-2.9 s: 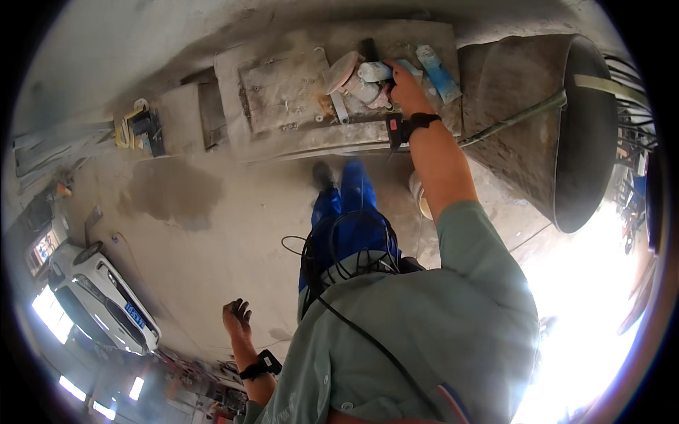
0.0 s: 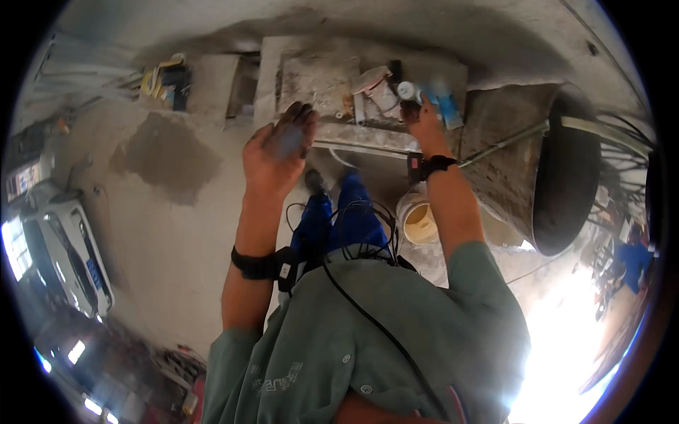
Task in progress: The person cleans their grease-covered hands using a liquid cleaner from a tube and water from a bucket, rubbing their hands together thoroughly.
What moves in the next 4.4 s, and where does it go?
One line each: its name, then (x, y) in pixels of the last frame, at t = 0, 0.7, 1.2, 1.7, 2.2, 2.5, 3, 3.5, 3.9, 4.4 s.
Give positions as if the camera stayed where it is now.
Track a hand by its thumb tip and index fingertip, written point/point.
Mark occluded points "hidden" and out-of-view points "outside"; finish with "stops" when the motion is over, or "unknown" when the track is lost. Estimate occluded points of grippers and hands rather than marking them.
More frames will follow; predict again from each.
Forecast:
left hand: (275, 121)/(304, 107) (183, 150)/(196, 127) (161, 215)/(164, 195) (204, 219)/(190, 206) (167, 230)/(170, 221) (152, 220)/(162, 230) (174, 235)/(181, 232) (169, 244)/(173, 220) (202, 256)/(200, 257) (200, 257)/(195, 252)
right hand: (416, 93)/(403, 96) (224, 133)/(214, 135) (166, 195)/(171, 191) (158, 204)/(161, 208) (165, 259)/(162, 253) (158, 253)/(161, 256) (163, 240)/(163, 249) (165, 211)/(175, 202) (150, 256)/(150, 244) (137, 255)/(151, 256)

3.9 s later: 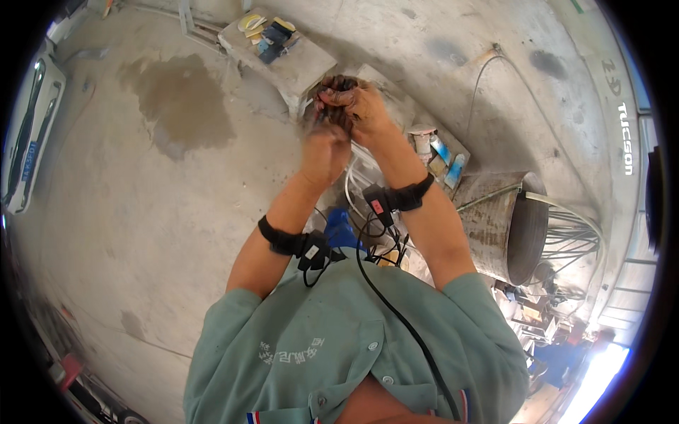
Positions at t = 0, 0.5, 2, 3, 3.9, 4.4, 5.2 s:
left hand: (338, 138)/(341, 135) (338, 137)/(344, 127) (324, 157)/(336, 124) (340, 139)/(344, 99) (349, 93)/(349, 89) (416, 117)/(411, 118) (437, 139)/(428, 145)
right hand: (328, 87)/(324, 84) (347, 70)/(330, 88) (344, 83)/(321, 89) (316, 115)/(319, 116) (345, 111)/(346, 110) (391, 107)/(385, 109) (414, 144)/(413, 140)

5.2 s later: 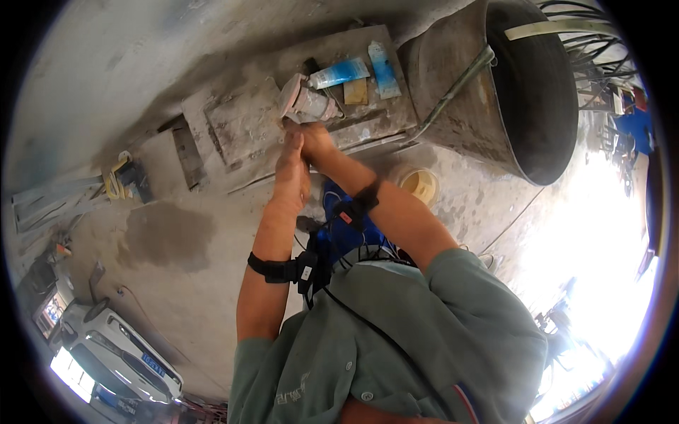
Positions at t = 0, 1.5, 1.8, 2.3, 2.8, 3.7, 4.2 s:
blue and white cleaner tube: (383, 70) (327, 108) (297, 152) (260, 192) (264, 192) (369, 168) (375, 107)
left hand: (293, 135)/(301, 132) (266, 116)/(294, 96) (258, 139)/(281, 123) (257, 147)/(271, 135) (254, 148)/(272, 141) (240, 200)/(282, 174) (229, 192)/(254, 167)
right hand: (292, 135)/(288, 126) (351, 118)/(318, 95) (330, 151)/(285, 136) (300, 183)/(243, 178) (302, 185)/(238, 181) (361, 157)/(345, 128) (374, 122)/(386, 93)

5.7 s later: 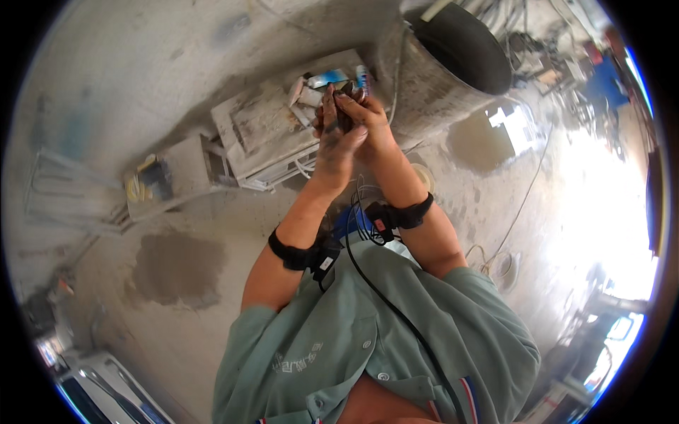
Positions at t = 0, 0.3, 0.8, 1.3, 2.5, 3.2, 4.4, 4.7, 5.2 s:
left hand: (358, 129)/(340, 94) (400, 176)/(422, 174) (480, 256)/(487, 264) (507, 288)/(506, 291) (529, 316)/(533, 318) (548, 348)/(537, 357) (537, 331)/(537, 332) (547, 340)/(544, 342) (541, 346)/(544, 340)
right hand: (342, 96)/(331, 99) (438, 113)/(423, 130) (532, 233)/(521, 233) (554, 285)/(547, 284) (556, 334)/(556, 332) (544, 355)/(550, 350) (548, 330)/(546, 327) (547, 334)/(548, 328) (545, 328)/(545, 328)

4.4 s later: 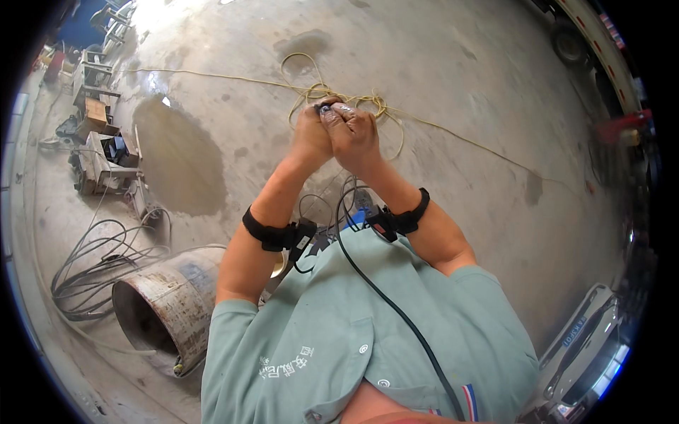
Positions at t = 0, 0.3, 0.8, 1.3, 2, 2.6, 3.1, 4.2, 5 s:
left hand: (343, 121)/(346, 111) (349, 111)/(357, 122) (370, 112)/(354, 96) (302, 89)/(317, 99) (212, 165)/(192, 152) (142, 218)/(133, 222) (131, 229)/(124, 237) (182, 326)/(188, 341) (357, 422)/outside
right hand: (328, 112)/(325, 122) (335, 117)/(323, 119) (329, 107)/(330, 102) (327, 96)/(322, 96) (185, 136)/(178, 156) (124, 227)/(127, 230) (124, 248)/(125, 248) (185, 349)/(195, 352) (378, 420)/(382, 414)

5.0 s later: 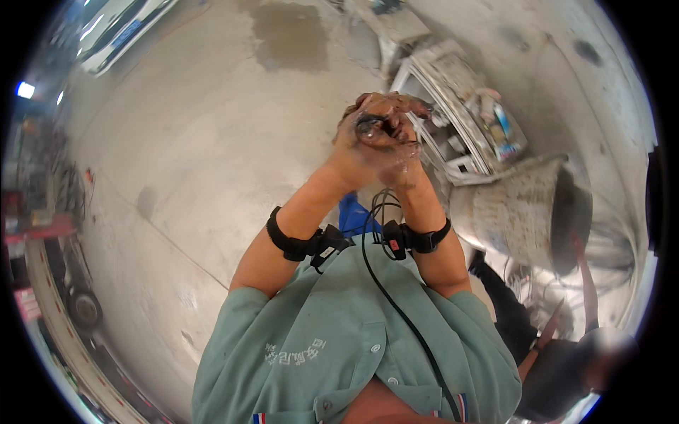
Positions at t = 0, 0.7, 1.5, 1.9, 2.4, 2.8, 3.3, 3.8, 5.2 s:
left hand: (419, 154)/(409, 127) (346, 55)/(323, 29) (283, 22)/(288, 10) (309, 24)/(312, 16) (338, 28)/(338, 20) (338, 31)/(339, 14) (309, 27)/outside (328, 37)/(347, 5) (322, 52)/(337, 18)
right hand: (383, 119)/(373, 119) (307, 51)/(301, 41) (277, 24)/(273, 20) (308, 25)/(305, 24) (329, 21)/(324, 21) (323, 11)/(311, 16) outside outside/(325, 16) outside

